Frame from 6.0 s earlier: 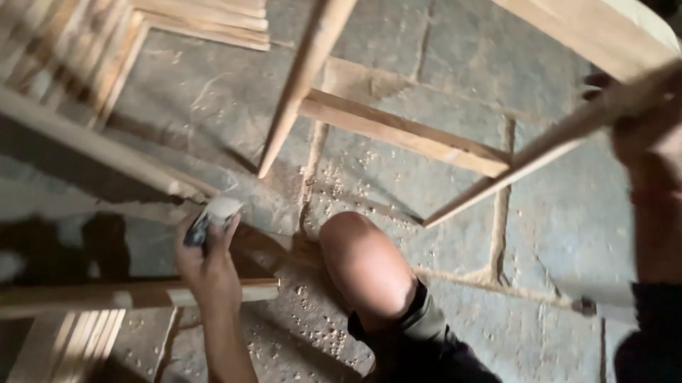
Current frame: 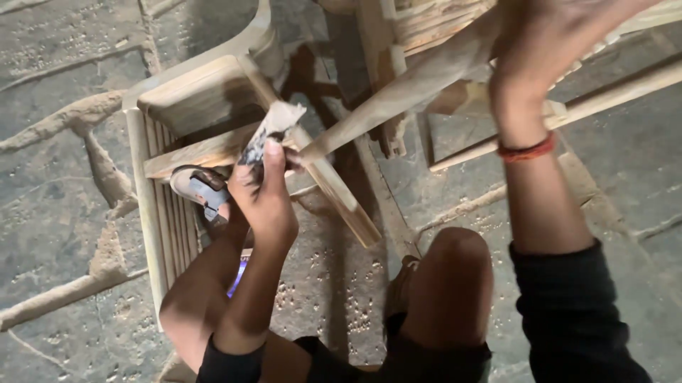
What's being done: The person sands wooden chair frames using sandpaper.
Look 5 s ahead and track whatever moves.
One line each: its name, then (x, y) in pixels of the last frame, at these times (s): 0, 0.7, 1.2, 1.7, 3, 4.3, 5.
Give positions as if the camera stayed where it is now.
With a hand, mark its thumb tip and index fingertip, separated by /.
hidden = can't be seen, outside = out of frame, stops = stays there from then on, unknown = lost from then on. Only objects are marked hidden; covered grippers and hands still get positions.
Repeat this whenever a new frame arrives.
wooden chair side frame: (490, 98) (485, 91) (441, 97) (405, 122) (369, 136) (375, 132) (386, 100)
folded grey sandpaper piece: (269, 133) (252, 162) (232, 157) (205, 150) (260, 306) hidden (262, 323)
left hand: (271, 145)/(281, 133) (246, 186)/(255, 195) unknown
right hand: outside (350, 54)/(361, 33) (271, 58)/(284, 47) (235, 124)/(247, 98) (270, 103)/(295, 72) (503, 165)/(513, 150) (487, 132)/(496, 138)

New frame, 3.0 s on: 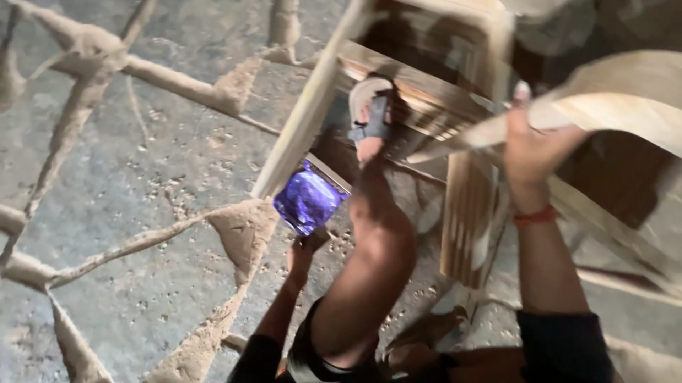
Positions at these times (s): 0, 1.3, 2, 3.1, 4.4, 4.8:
wooden chair side frame: (591, 218) (586, 213) (629, 192) (445, 104) (433, 105) (433, 104)
folded grey sandpaper piece: (318, 236) hidden (347, 274) stops
left hand: (284, 219)/(280, 213) (489, 167)/(489, 119) (499, 121)/(493, 94) (339, 112)/(318, 107) (311, 151)/(298, 125) (313, 155)/(298, 124)
right hand: (520, 95)/(594, 94) (612, 318)/(637, 316) (671, 302)/(675, 316) (524, 212)/(528, 213) (489, 231)/(511, 208) (486, 230)/(516, 206)

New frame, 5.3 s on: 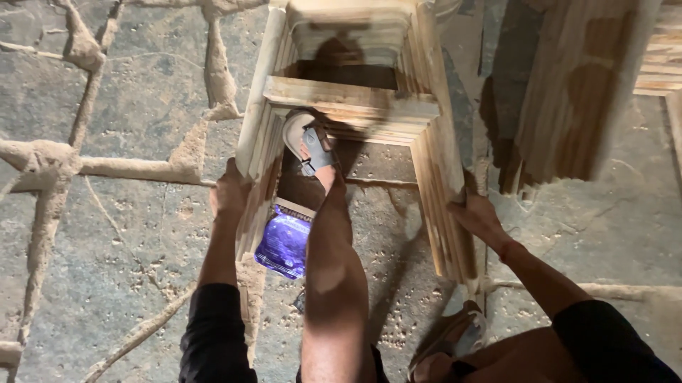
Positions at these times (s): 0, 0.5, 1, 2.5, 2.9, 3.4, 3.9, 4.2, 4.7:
wooden chair side frame: (352, 99) (351, 94) (349, 90) (345, 84) (346, 83) (347, 84) (346, 80) (346, 77) (357, 70)
left hand: (252, 184)/(233, 161) (255, 182)/(237, 159) (253, 190)/(231, 158) (247, 193)/(225, 168) (248, 190)/(229, 169) (247, 192)/(229, 174) (248, 193)/(230, 173) (251, 192)/(228, 167) (357, 148)/(363, 125)
right hand: (449, 204)/(466, 167) (452, 198)/(467, 163) (447, 199)/(466, 162) (441, 199)/(454, 194) (443, 196)/(454, 191) (444, 194)/(453, 186) (443, 194)/(450, 186) (446, 184)/(463, 156) (579, 127)/(601, 129)

